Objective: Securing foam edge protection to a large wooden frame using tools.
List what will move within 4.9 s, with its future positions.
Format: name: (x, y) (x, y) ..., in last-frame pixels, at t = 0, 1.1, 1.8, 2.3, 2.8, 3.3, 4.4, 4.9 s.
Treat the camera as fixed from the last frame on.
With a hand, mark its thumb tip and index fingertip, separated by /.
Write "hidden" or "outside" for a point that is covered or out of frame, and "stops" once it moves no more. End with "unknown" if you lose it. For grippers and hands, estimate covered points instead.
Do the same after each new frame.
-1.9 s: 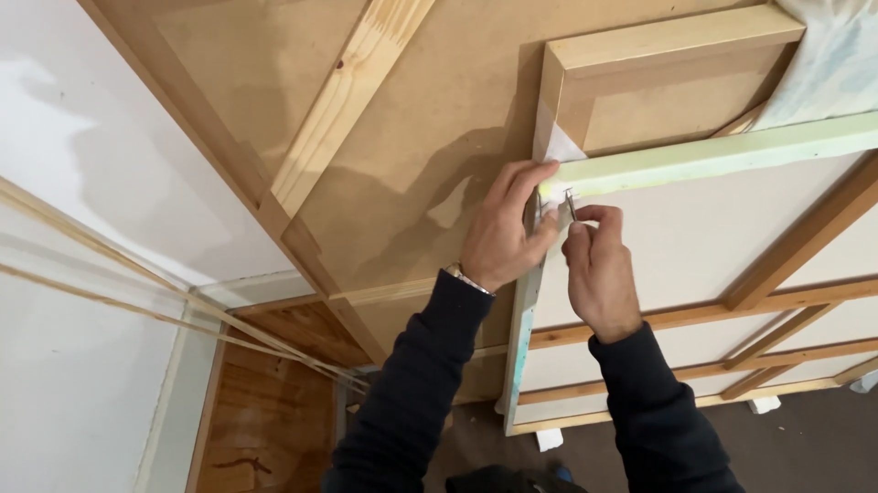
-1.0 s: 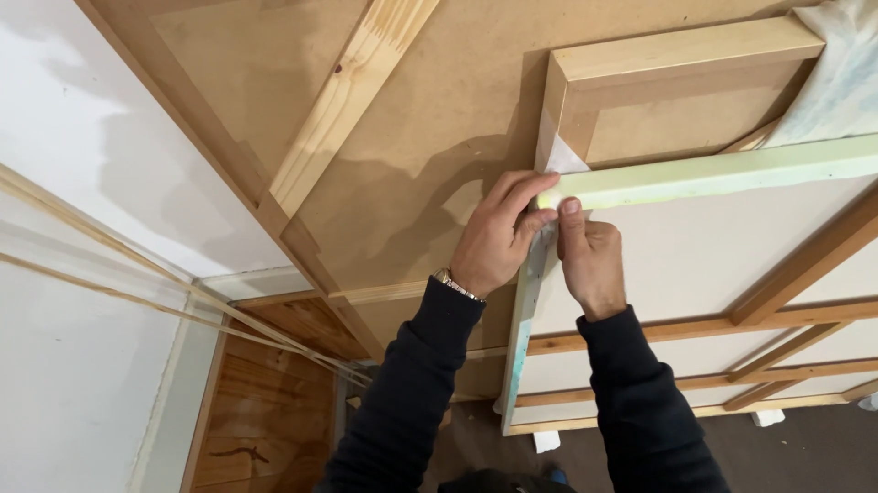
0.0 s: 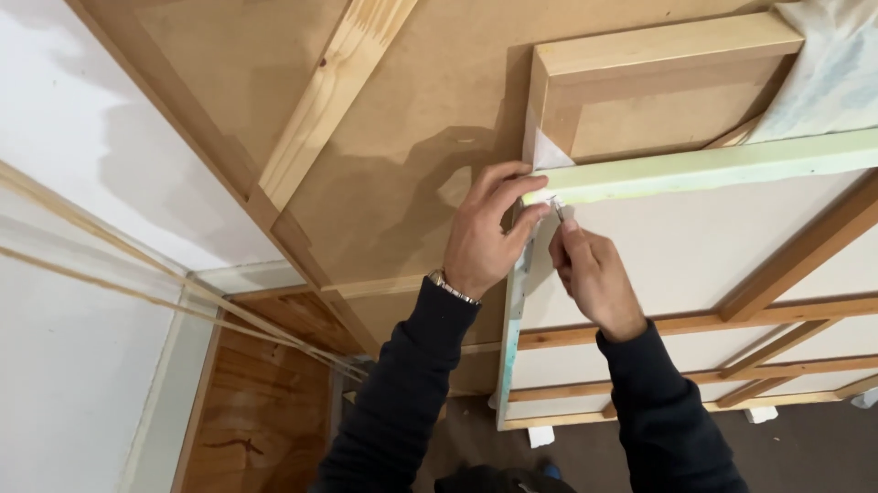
left hand: (546, 209)/(542, 178) (551, 216)/(549, 185) (554, 224)/(535, 184) (562, 213)/(538, 183) (560, 209)/(540, 180) (559, 201)/(542, 173) (575, 199)/(529, 160) (564, 204)/(535, 160)
right hand: (572, 220)/(557, 264) (568, 203)/(567, 256) (569, 241)/(547, 264) (576, 238)/(568, 275) (573, 235)/(570, 273) (572, 224)/(573, 267) (577, 222)/(586, 264) (585, 217)/(584, 258)

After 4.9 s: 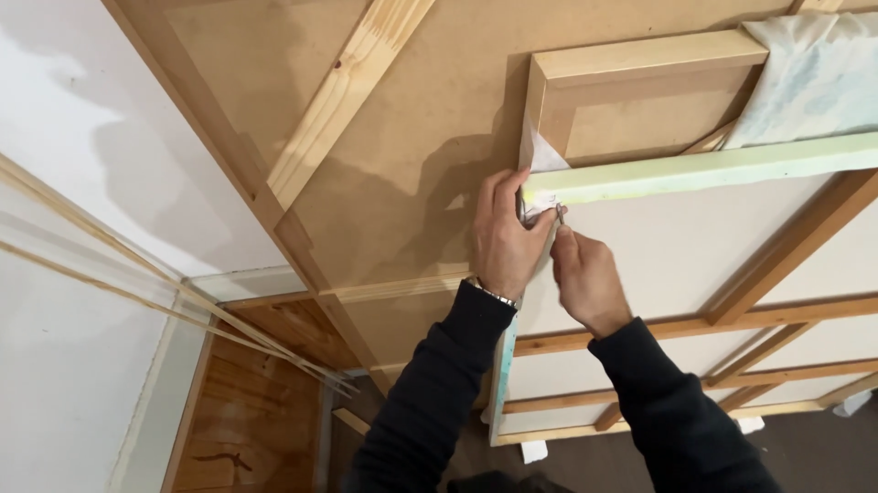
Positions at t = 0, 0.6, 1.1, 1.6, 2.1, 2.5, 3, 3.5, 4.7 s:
thin metal staple remover: (562, 222) (564, 218) (563, 220) (565, 218) (562, 218) (559, 222) (564, 223) (566, 228) (565, 255)
left hand: (552, 214)/(525, 172) (541, 219)/(528, 177) (536, 216)/(529, 179) (538, 217)/(531, 180) (535, 218)/(528, 179) (531, 219)/(526, 183) (537, 219)/(531, 180) (541, 222)/(531, 187) (546, 234)/(524, 181)
right hand: (572, 225)/(573, 263) (570, 217)/(560, 265) (573, 217)/(556, 266) (566, 218)/(557, 263) (568, 215)/(559, 271) (565, 217)/(559, 261) (573, 214)/(569, 267) (578, 216)/(578, 266) (571, 271)/(565, 265)

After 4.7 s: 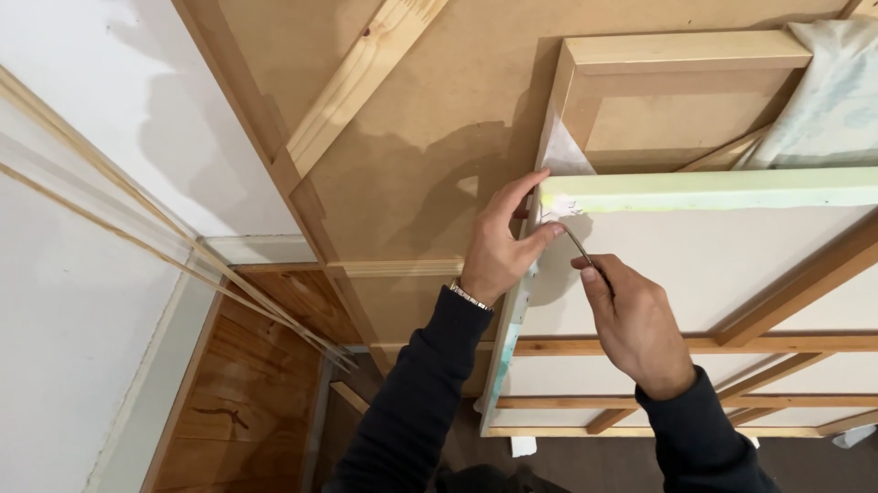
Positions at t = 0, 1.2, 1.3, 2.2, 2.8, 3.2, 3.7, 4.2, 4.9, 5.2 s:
thin metal staple remover: (582, 251) (546, 271) (547, 270) (555, 238) (550, 234) (549, 232) (556, 222) stops
left hand: (564, 227)/(547, 170) (536, 218)/(524, 161) (535, 216)/(524, 159) (547, 211)/(532, 158) (553, 215)/(547, 166) (559, 209)/(549, 164) (549, 216)/(552, 161) (545, 213)/(551, 158) (536, 216)/(542, 162) (537, 218)/(543, 161)
right hand: (586, 268)/(580, 261) (546, 286)/(547, 284) (546, 286)/(547, 284) (561, 254)/(556, 243) (560, 248)/(560, 241) (552, 244)/(560, 247) (564, 238)/(551, 247) (557, 234)/(551, 235) (557, 231)/(547, 245) (556, 234)/(541, 248)

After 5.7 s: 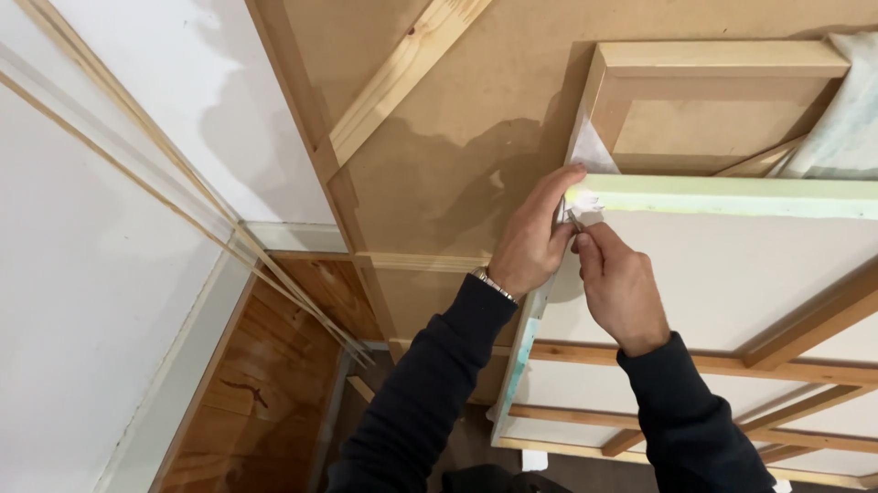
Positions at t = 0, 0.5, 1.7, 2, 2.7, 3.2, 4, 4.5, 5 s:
thin metal staple remover: (578, 229) (586, 225) (574, 227) (562, 234) (580, 229) (577, 227) (576, 246) stops
left hand: (567, 228)/(580, 172) (565, 227)/(582, 170) (560, 204)/(573, 176) (559, 205)/(574, 178) (574, 204)/(584, 179) (570, 209)/(582, 181) (568, 240)/(585, 178) (569, 234)/(581, 180) (579, 234)/(580, 182)
right hand: (582, 239)/(579, 241) (585, 237)/(583, 239) (580, 229)/(586, 233) (559, 244)/(573, 247) (580, 238)/(591, 248) (568, 226)/(585, 245) (581, 255)/(581, 259) (579, 252)/(587, 276) (572, 258)/(582, 295)

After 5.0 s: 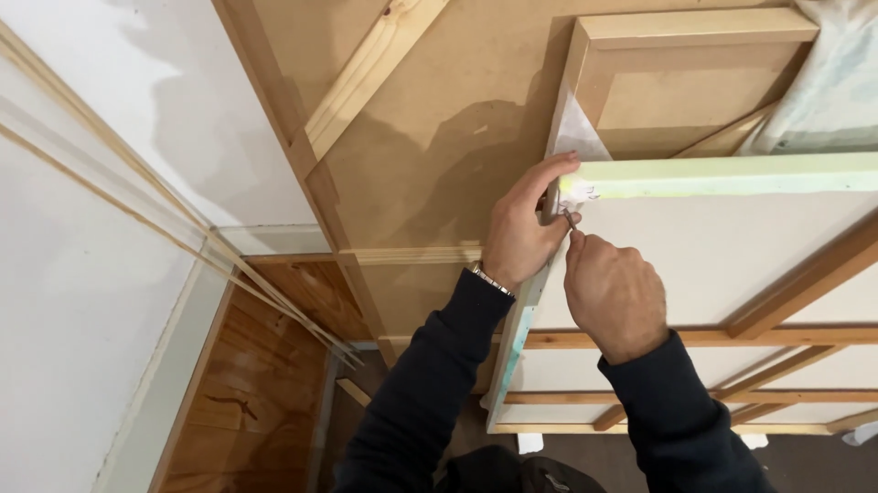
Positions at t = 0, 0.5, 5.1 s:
thin metal staple remover: (572, 225) (594, 249) hidden
left hand: (576, 215)/(575, 160) (571, 220)/(568, 164) (567, 191)/(556, 140)
right hand: (571, 240)/(584, 276) (591, 274)/(594, 251) unknown

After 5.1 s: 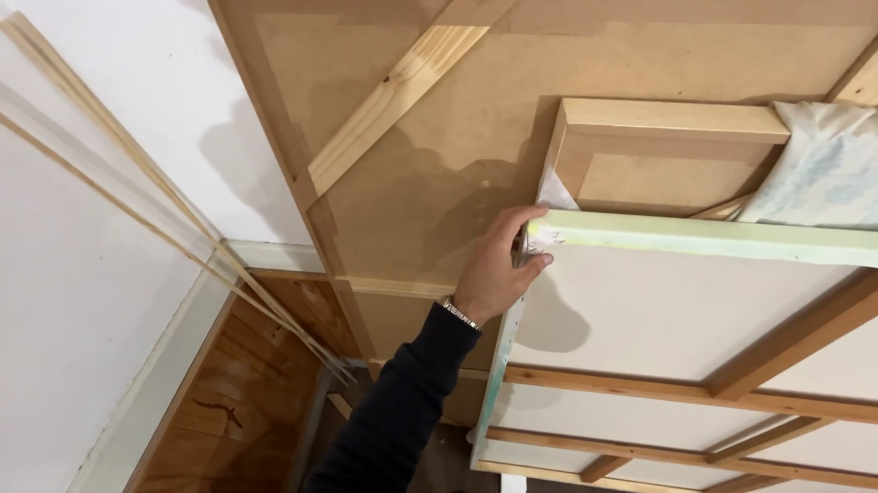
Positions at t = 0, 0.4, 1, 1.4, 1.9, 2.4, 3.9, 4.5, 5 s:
red-handled pliers: hidden hidden (561, 288) (558, 275) (553, 269) (553, 268) (555, 263) (542, 319) (534, 444)
left hand: (549, 257)/(543, 209) (551, 252)/(543, 205) (549, 249)/(539, 208) (547, 255)/(542, 214) (543, 247)/(535, 214) (541, 248)/(532, 214) (546, 246)/(533, 216) (534, 240)/(522, 209) (519, 261)/(505, 229)

